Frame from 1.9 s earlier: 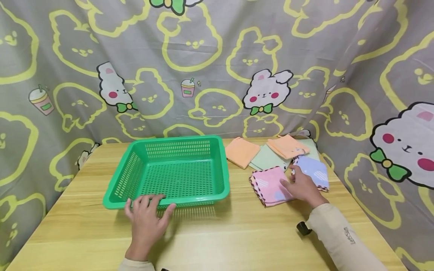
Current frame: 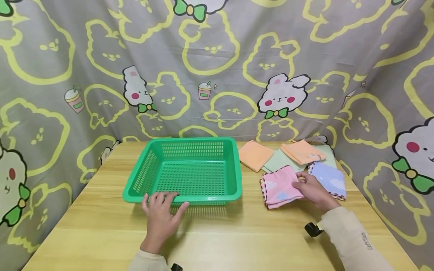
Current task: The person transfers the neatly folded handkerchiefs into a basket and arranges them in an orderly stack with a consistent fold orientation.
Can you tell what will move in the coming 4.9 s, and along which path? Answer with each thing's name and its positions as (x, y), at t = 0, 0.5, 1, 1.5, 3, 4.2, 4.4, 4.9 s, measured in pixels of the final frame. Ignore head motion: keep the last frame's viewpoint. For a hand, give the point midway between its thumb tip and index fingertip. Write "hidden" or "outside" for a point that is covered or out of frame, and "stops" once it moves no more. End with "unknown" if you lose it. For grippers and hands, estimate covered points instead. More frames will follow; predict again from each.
pink patterned handkerchief: (281, 187) (277, 189) (278, 188) (280, 186) (280, 180) (279, 178) (279, 176) (276, 174)
right hand: (294, 181) (289, 183) (290, 181) (292, 176) (292, 170) (291, 168) (290, 167) (288, 164)

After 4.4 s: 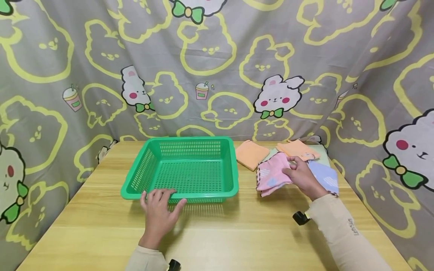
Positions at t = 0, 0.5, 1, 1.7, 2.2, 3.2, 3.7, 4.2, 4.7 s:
pink patterned handkerchief: (274, 174) (272, 172) (269, 170) (266, 168) (265, 163) (262, 157) (260, 154) (258, 152) (255, 150)
right hand: (286, 165) (283, 163) (280, 160) (277, 160) (277, 154) (274, 147) (272, 144) (270, 141) (267, 140)

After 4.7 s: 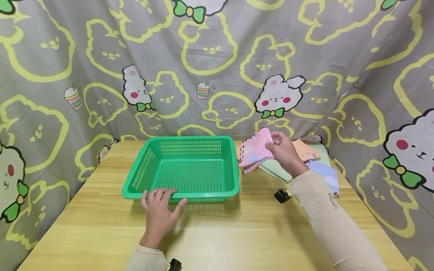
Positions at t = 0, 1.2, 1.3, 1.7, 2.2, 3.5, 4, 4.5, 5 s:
pink patterned handkerchief: (256, 150) (249, 146) (249, 145) (247, 145) (244, 144) (238, 146) (234, 146) (232, 148) (228, 151)
right hand: (269, 139) (261, 135) (261, 134) (259, 134) (256, 134) (248, 135) (244, 135) (242, 135) (238, 136)

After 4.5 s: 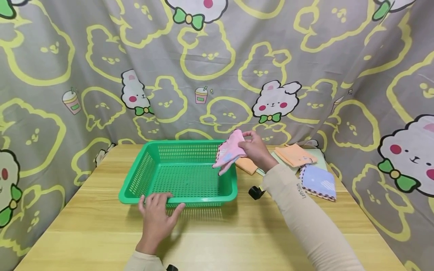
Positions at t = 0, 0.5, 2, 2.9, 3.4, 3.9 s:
pink patterned handkerchief: (230, 151) (226, 155) (218, 154) (213, 158) (209, 160) (209, 160)
right hand: (240, 139) (236, 140) (226, 142) (221, 149) (217, 150) (215, 150)

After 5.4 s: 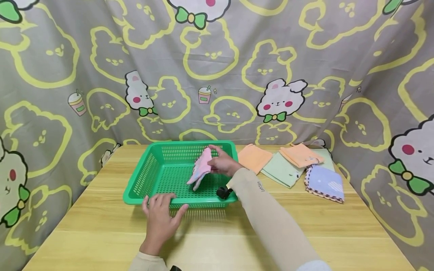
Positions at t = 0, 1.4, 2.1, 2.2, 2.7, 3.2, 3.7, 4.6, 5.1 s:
pink patterned handkerchief: (201, 167) (199, 178) (201, 181) stops
right hand: (207, 155) (203, 162) (204, 160) (204, 159) (211, 154) (227, 148) (249, 145) (272, 146) (282, 147)

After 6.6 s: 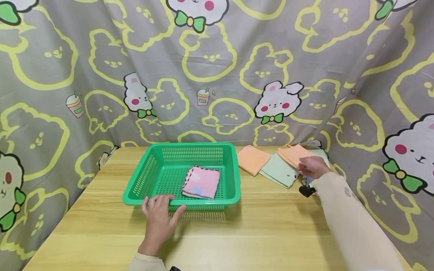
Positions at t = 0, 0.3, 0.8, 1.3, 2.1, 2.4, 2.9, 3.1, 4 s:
right hand: (302, 159) (308, 162) (305, 161) (303, 159) (308, 163) (308, 161) (310, 160) (311, 159) (311, 151)

